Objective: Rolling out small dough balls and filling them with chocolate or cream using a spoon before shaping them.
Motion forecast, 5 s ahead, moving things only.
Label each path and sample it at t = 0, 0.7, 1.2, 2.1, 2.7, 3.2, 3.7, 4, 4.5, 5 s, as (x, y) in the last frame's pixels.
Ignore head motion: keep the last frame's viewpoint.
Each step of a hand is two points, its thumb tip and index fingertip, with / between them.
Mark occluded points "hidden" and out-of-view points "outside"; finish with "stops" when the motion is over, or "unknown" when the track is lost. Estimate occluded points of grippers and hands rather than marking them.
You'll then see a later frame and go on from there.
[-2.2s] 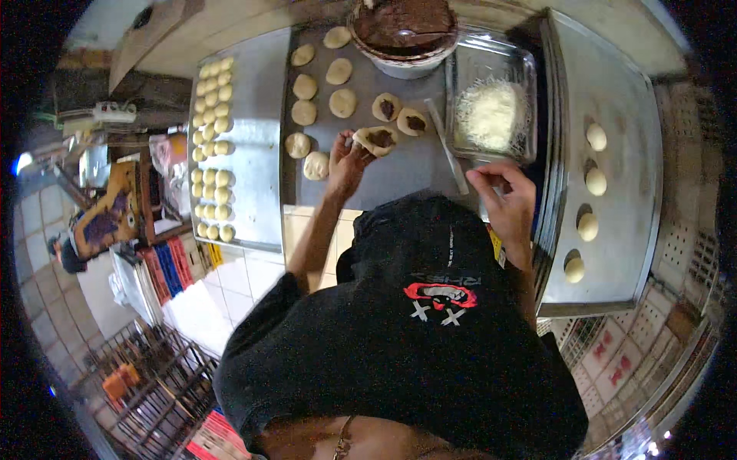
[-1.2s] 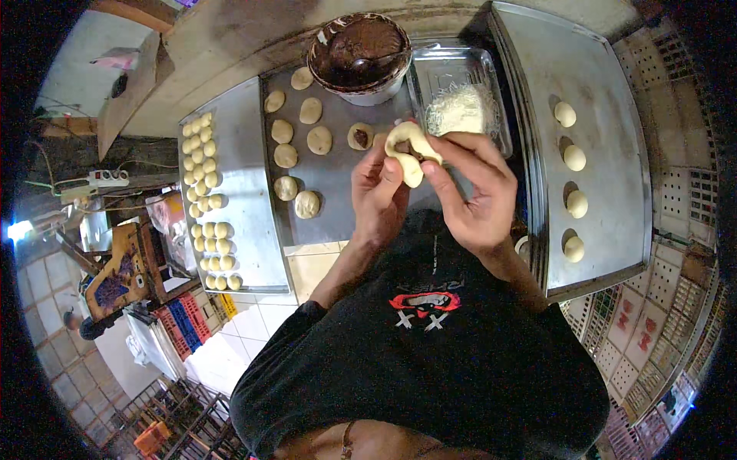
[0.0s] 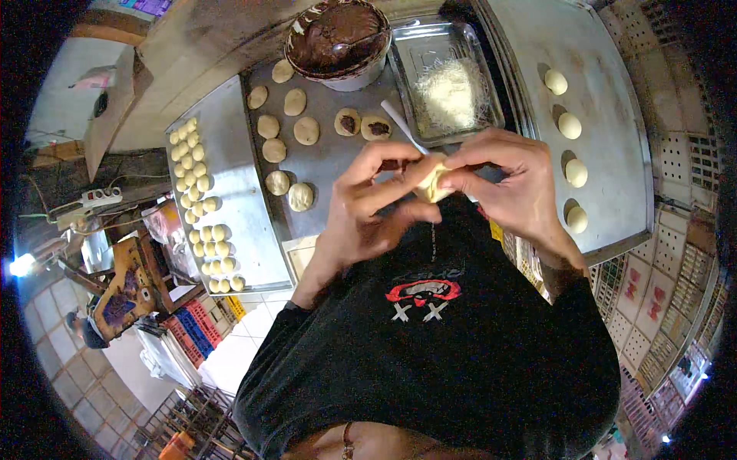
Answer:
chocolate-filled dough piece: (434, 179) (416, 168) (398, 175) (467, 179) (554, 145) (541, 47) stops
chocolate-filled dough piece: (348, 122) (348, 122) (348, 122) (348, 122) (348, 122) (348, 122) (348, 122) (347, 122) (415, 135) (446, 116)
left hand: (430, 205)/(435, 167) (416, 176)/(421, 147) (369, 149)/(409, 148) (446, 140)/(463, 161) (561, 153)/(554, 132) (537, 55)/(530, 27) (352, 162)/(335, 153) (341, 133)/(330, 123) (382, 140)/(381, 124) (432, 176)/(379, 113)
right hand: (444, 184)/(448, 163) (431, 172)/(429, 156) (408, 188)/(413, 174) (482, 197)/(485, 185) (568, 173)/(576, 165) (582, 189)/(589, 184) (520, 170)/(525, 162) (487, 168)/(491, 160) (446, 132)/(437, 129) (430, 153)/(458, 113)

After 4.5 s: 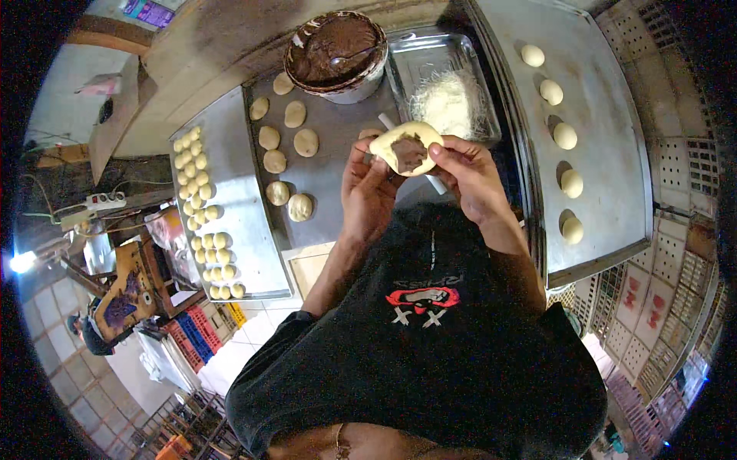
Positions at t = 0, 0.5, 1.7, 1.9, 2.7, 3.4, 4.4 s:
chocolate-filled dough piece: (408, 149) (436, 131) (436, 172) (437, 179) (420, 175) (417, 202) (460, 224)
left hand: (376, 154)/(375, 139) (420, 191)/(370, 129) (437, 200)/(426, 159) (437, 208)/(433, 167) (412, 183)/(418, 155) (406, 160)/(422, 187) (448, 182)/(455, 199)
right hand: (438, 146)/(430, 142) (421, 168)/(448, 128) (458, 189)/(450, 173) (452, 190)/(452, 158) (438, 194)/(438, 184) (435, 214)/(428, 204) (465, 237)/(465, 231)

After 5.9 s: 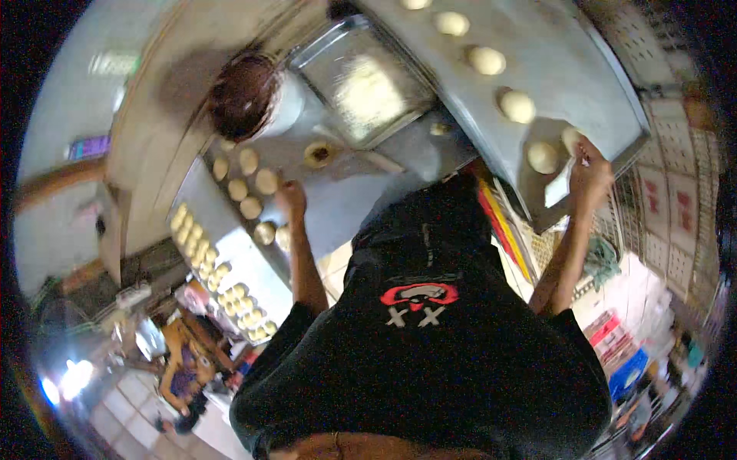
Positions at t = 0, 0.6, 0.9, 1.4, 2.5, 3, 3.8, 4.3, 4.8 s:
chocolate-filled dough piece: (319, 153) (319, 150) (326, 159) (308, 144) (336, 195) (344, 190) (315, 194) (348, 205) (347, 205)
left hand: (293, 175)/(283, 168) (306, 161)/(302, 150) (307, 176)/(301, 159) (322, 230)/(252, 171) (341, 213)/(324, 178) (340, 200)/(327, 184) (285, 194)/(304, 164) (327, 169)/(355, 185) (325, 178)/(354, 182)
right hand: (579, 147)/(583, 138) (415, 138)/(415, 126) (351, 162)/(346, 150) (318, 180)/(324, 135) (354, 213)/(338, 198) (358, 197)/(344, 188) (332, 199)/(327, 189) (355, 220)/(339, 218) (356, 222)/(343, 215)

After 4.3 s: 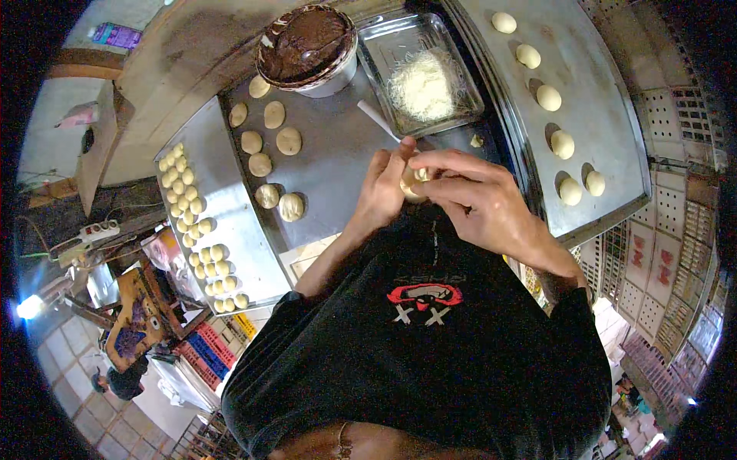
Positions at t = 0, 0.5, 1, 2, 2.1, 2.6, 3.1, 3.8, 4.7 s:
chocolate-filled dough piece: (416, 181) (421, 180) (445, 180) (583, 145) (589, 146) stops
left hand: (402, 139)/(416, 165) (406, 145)/(423, 161) (421, 137)/(448, 159) (576, 153)/(586, 131) (581, 152)/(596, 129) (370, 165)/(356, 149) (331, 193)/(319, 190) (328, 193)/(319, 189) (328, 196)/(312, 190)
right hand: (434, 195)/(426, 187) (440, 196)/(437, 185) (473, 195)/(466, 184) (597, 211)/(603, 211) (606, 193)/(611, 192) (520, 130)/(517, 122) (338, 63)/(327, 62) (316, 69)/(321, 76) (514, 89)/(522, 74)

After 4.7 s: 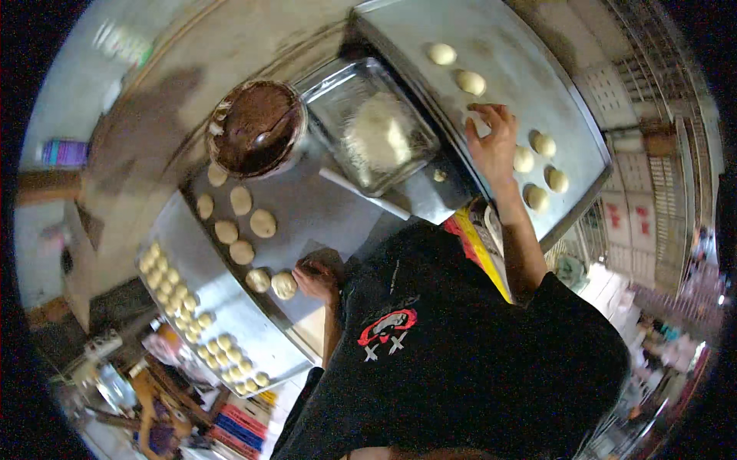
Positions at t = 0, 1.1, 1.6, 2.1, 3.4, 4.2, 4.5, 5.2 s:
metal spoon with chocolate: (274, 129) (274, 129) (274, 129) (274, 129) (274, 129) (274, 129) (284, 124) (295, 104)
metal tray of grated cheese: (371, 127) (371, 127) (371, 127) (371, 127) (390, 145) (405, 239) (404, 245) (426, 260)
left hand: (314, 263)/(297, 261) (302, 260)/(287, 262) (299, 261)/(285, 262) (306, 261)/(291, 257) (274, 193)/(270, 183) (224, 176)/(232, 169) (217, 163)/(228, 156) (232, 160)/(262, 144)
right hand: (468, 125)/(472, 109) (544, 160)/(552, 150) (558, 199)/(567, 186) (515, 203)/(521, 200) (431, 175)/(432, 173) (447, 280)/(446, 278) (448, 289)/(447, 288) (458, 308)/(454, 310)

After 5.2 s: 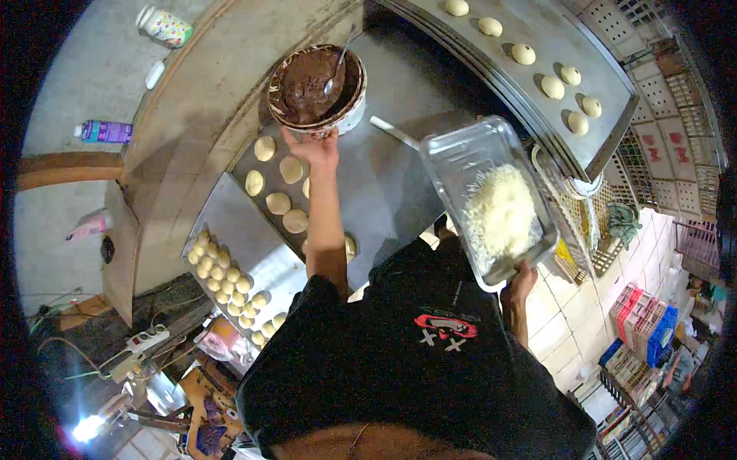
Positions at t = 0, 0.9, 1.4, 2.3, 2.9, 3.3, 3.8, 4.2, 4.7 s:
white bucket of chocolate filling: (318, 91) (337, 86) stops
metal tray of grated cheese: (489, 201) (448, 118) stops
white bucket of yellow cream: hidden hidden hidden (577, 177) (580, 172) (596, 193) (611, 255) (498, 227) (363, 203)
plain flattened dough piece: (349, 246) (349, 246) (349, 246) (349, 246) (349, 246) (349, 246) (345, 248) (349, 254) (312, 320)
left hand: (281, 129)/(308, 113) (395, 192)/(392, 172) (395, 196)/(392, 180) (405, 217)/(402, 203) (404, 223)/(399, 209) (363, 236)/(357, 224) (343, 250)/(333, 236) (349, 255)/(346, 250) (297, 324)/(298, 299)
right hand: (525, 257)/(522, 261) (464, 158)/(468, 156) (454, 165)/(460, 166) (600, 189)/(596, 189) (582, 188)/(578, 190) (611, 197)/(610, 192) (637, 268)/(632, 263) (549, 251)/(548, 234) (407, 191)/(414, 182)

